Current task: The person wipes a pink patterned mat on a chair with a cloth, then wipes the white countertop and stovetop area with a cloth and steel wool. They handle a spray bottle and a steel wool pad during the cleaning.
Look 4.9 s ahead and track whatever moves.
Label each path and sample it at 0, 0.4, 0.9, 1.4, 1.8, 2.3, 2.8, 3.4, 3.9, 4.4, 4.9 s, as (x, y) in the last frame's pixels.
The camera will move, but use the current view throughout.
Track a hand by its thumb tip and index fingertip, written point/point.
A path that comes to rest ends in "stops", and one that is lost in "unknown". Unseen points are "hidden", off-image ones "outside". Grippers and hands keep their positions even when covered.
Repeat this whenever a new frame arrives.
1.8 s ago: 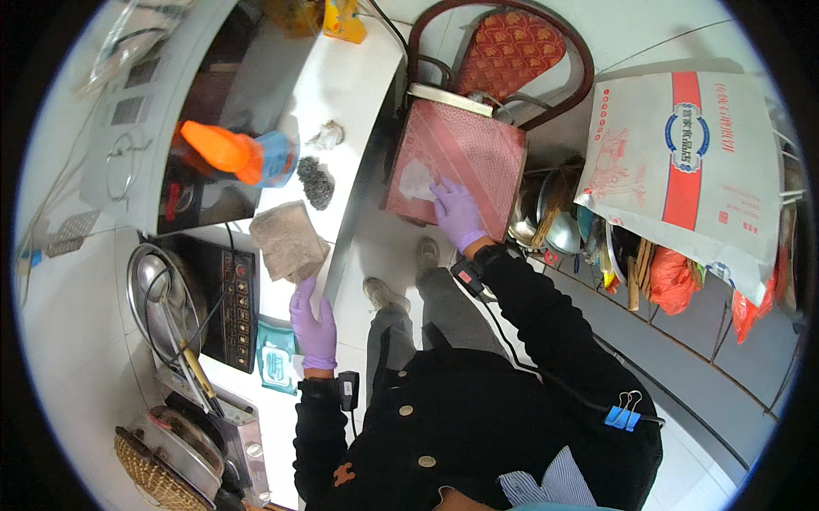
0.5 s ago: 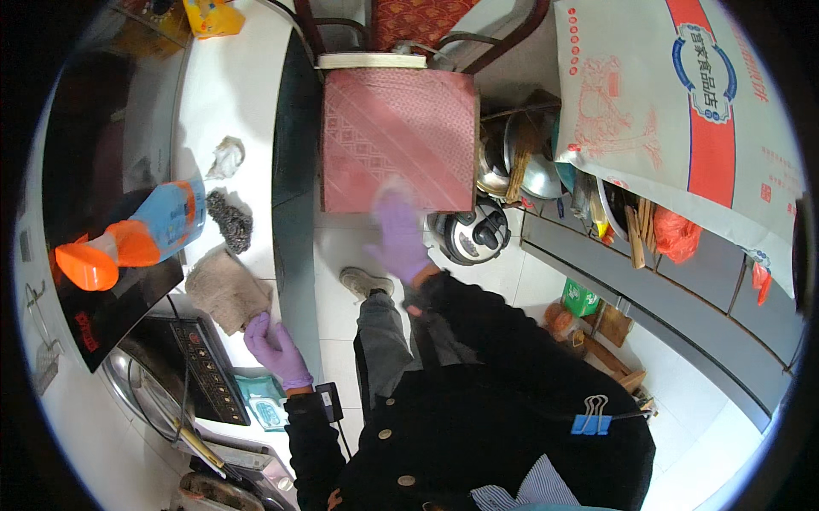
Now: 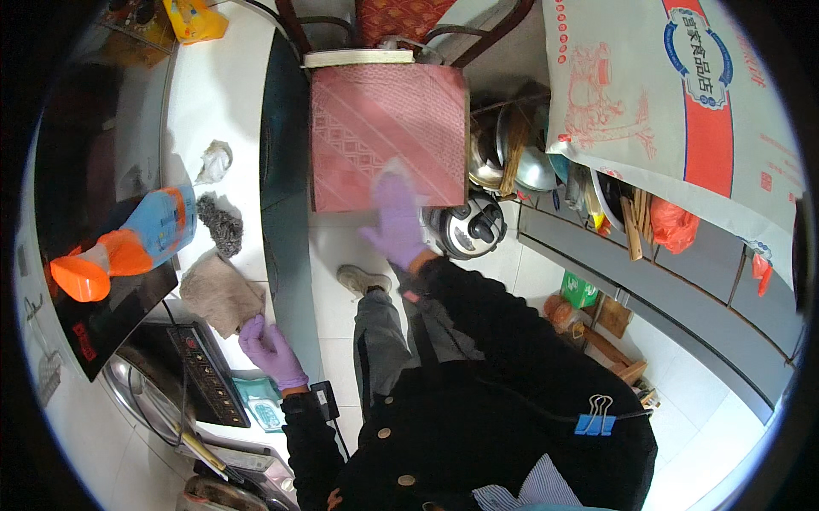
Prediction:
white wet wipe: (393, 175) (439, 115) (450, 104) (384, 77) (408, 76) (349, 74) (329, 83) (356, 112) (404, 124) (434, 101) (449, 142)
right hand: (368, 226)/(386, 178) (411, 150)/(428, 110) (417, 140)/(440, 104) (376, 105)/(378, 74) (368, 91)/(404, 66) (318, 98)/(341, 67) (316, 113)/(310, 82) (343, 121)/(345, 120) (395, 132)/(388, 123) (400, 133)/(409, 104) (411, 176)/(428, 140)

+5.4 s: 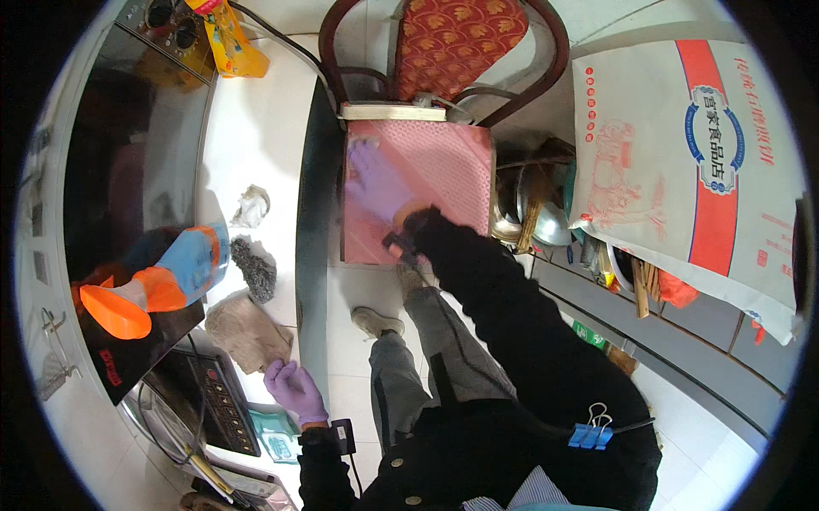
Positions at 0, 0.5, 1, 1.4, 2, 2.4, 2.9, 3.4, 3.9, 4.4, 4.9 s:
white wet wipe: (361, 148) (355, 131) (379, 129) (399, 129) (426, 128) (487, 140) (480, 158) (399, 129) (466, 204) (478, 181) (364, 233)
right hand: (342, 186)/(350, 145) (341, 165)/(346, 126) (353, 153)/(365, 118) (342, 172)/(350, 129) (415, 161)/(420, 126) (457, 168)/(482, 136) (447, 183)/(471, 152) (378, 160)/(397, 126) (436, 228)/(459, 194) (449, 213)/(469, 180) (341, 280)/(357, 236)

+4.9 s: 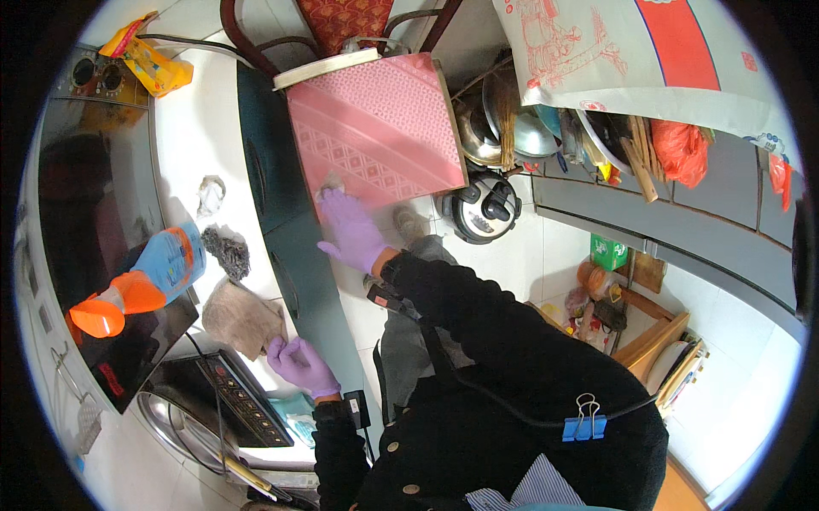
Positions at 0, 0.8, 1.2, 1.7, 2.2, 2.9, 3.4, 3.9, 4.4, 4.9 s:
white wet wipe: (331, 189) (311, 190) (308, 187) (308, 177) (323, 81) (302, 136) (345, 143) (382, 108) (422, 172) (420, 175)
right hand: (322, 242)/(326, 194) (314, 248)/(310, 200) (326, 233)/(308, 192) (327, 226)/(309, 187) (331, 112)/(324, 81) (333, 173)/(316, 139) (361, 179)/(354, 138) (392, 143)/(383, 112) (417, 216)/(422, 170) (433, 199)/(418, 168)

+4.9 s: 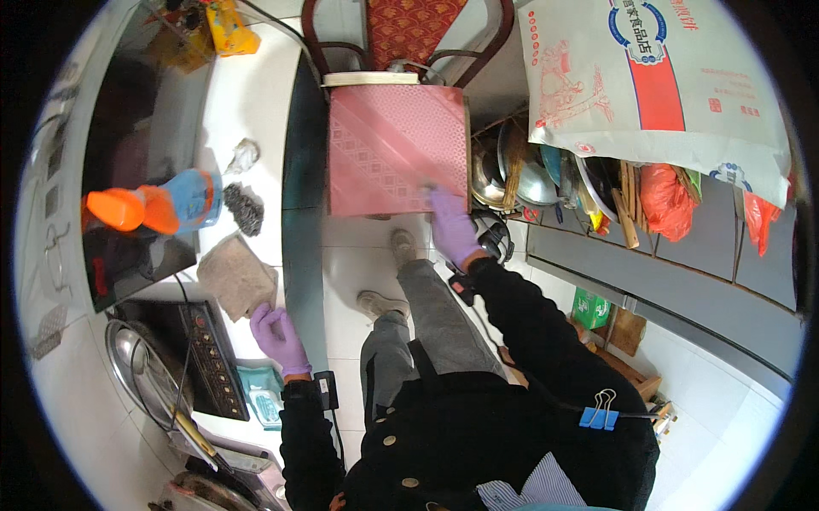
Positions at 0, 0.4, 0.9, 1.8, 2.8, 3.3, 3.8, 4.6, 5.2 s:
white wet wipe: (429, 194) (448, 195) (294, 337) (278, 389) (282, 427) (284, 395) (300, 389) (310, 372) (297, 384)
steel wool pad: (243, 208) (243, 208) (243, 208) (243, 208) (243, 208) (243, 208) (243, 208) (264, 264) (257, 380)
left hand: (284, 314)/(279, 311) (298, 340)/(282, 329) (290, 348)/(285, 329) (268, 390)/(262, 373) (270, 428)/(267, 421) (293, 402)/(263, 385) (301, 393)/(274, 370) (298, 367)/(282, 337) (253, 396)/(251, 368)
right hand: (435, 218)/(428, 188) (456, 204)/(448, 192) (306, 340)/(286, 340) (287, 387)/(244, 375) (295, 269)/(253, 266) (344, 210)/(311, 199) (287, 206)/(267, 177) (291, 273)/(268, 222) (246, 291)/(214, 270)

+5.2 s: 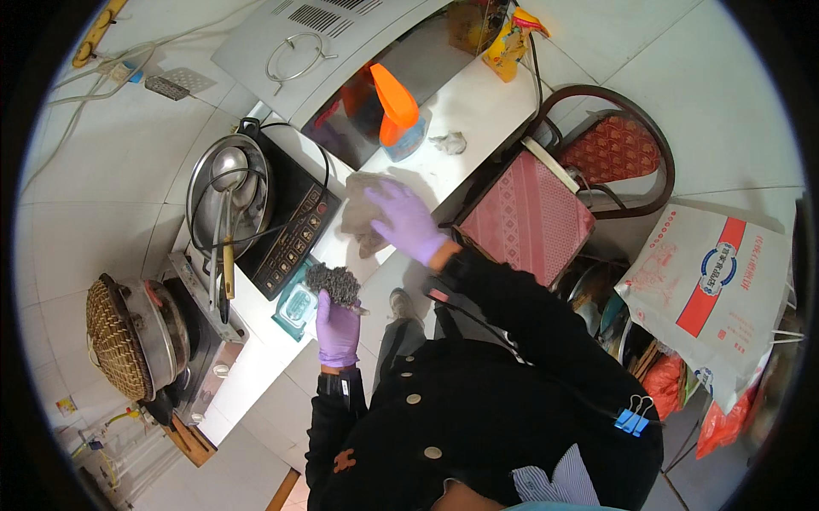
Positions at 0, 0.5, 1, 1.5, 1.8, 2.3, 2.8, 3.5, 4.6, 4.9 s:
white wet wipe: (358, 310) (358, 331) (354, 318) (374, 312) (378, 306) (356, 343) (339, 369) (336, 396) (328, 469) (326, 468)
steel wool pad: (333, 284) (330, 307) (327, 294) (351, 282) (358, 274) (331, 320) (313, 351) (309, 382) (311, 468) (308, 467)
brown cloth: (366, 212) (420, 182) (446, 191) (441, 202) (416, 290) (413, 186) (478, 119) (363, 270) (260, 368) (265, 371)
crumpled dirty wipe: (449, 143) (449, 143) (449, 143) (408, 200) (382, 238) (341, 301) (320, 331) (314, 362) (314, 450) (313, 447)
left hand: (319, 291)/(331, 272) (317, 312)/(329, 294) (314, 301)/(324, 280) (336, 291)/(348, 266) (341, 277)/(354, 259) (314, 322)/(326, 308) (299, 360)/(309, 342) (299, 392)/(304, 375) (308, 475)/(308, 462) (307, 474)/(305, 462)
right hand: (377, 222)/(371, 189) (422, 200)/(421, 176) (454, 191)/(447, 173) (437, 208)/(430, 177) (431, 289)/(392, 264) (416, 207)/(411, 188) (474, 135)/(472, 113) (373, 291)/(353, 274) (273, 382)/(259, 376) (280, 383)/(264, 377)

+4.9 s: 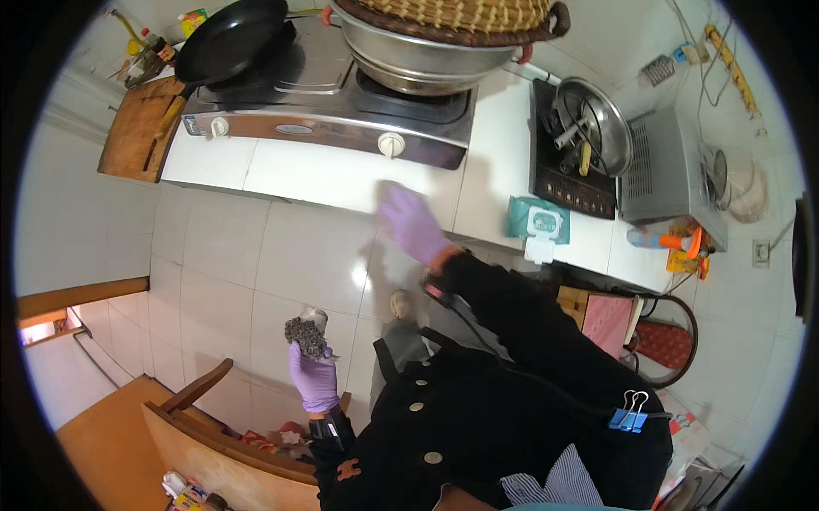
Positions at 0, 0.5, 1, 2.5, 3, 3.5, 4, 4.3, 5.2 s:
white wet wipe: (330, 358) (315, 339) (323, 299) (189, 299) (188, 293) (188, 277) (178, 270) (175, 273) (126, 285)
steel wool pad: (305, 336) (285, 321) (295, 276) (176, 282) (173, 276) (174, 259) (162, 253) (160, 256) (116, 272)
brown cloth: (388, 202) (384, 191) (392, 129) (250, 119) (278, 103) (287, 90) (324, 170) (237, 166) (208, 150)
crumpled dirty wipe: (315, 317) (292, 300) (305, 255) (185, 266) (181, 262) (183, 242) (169, 234) (169, 239) (122, 260)
left hand: (291, 342)/(300, 326) (272, 331)/(279, 313) (279, 286)/(291, 270) (164, 285)/(175, 274) (160, 279)/(173, 268) (161, 259)/(176, 250) (149, 256)/(161, 244) (147, 260)/(161, 249) (108, 276)/(116, 268)
right hand: (397, 229)/(386, 205) (395, 192)/(384, 175) (403, 150)/(387, 115) (262, 140)/(245, 119) (282, 108)/(277, 94) (290, 99)/(286, 79) (302, 183)/(296, 161) (221, 188)/(213, 177) (192, 156)/(195, 129)

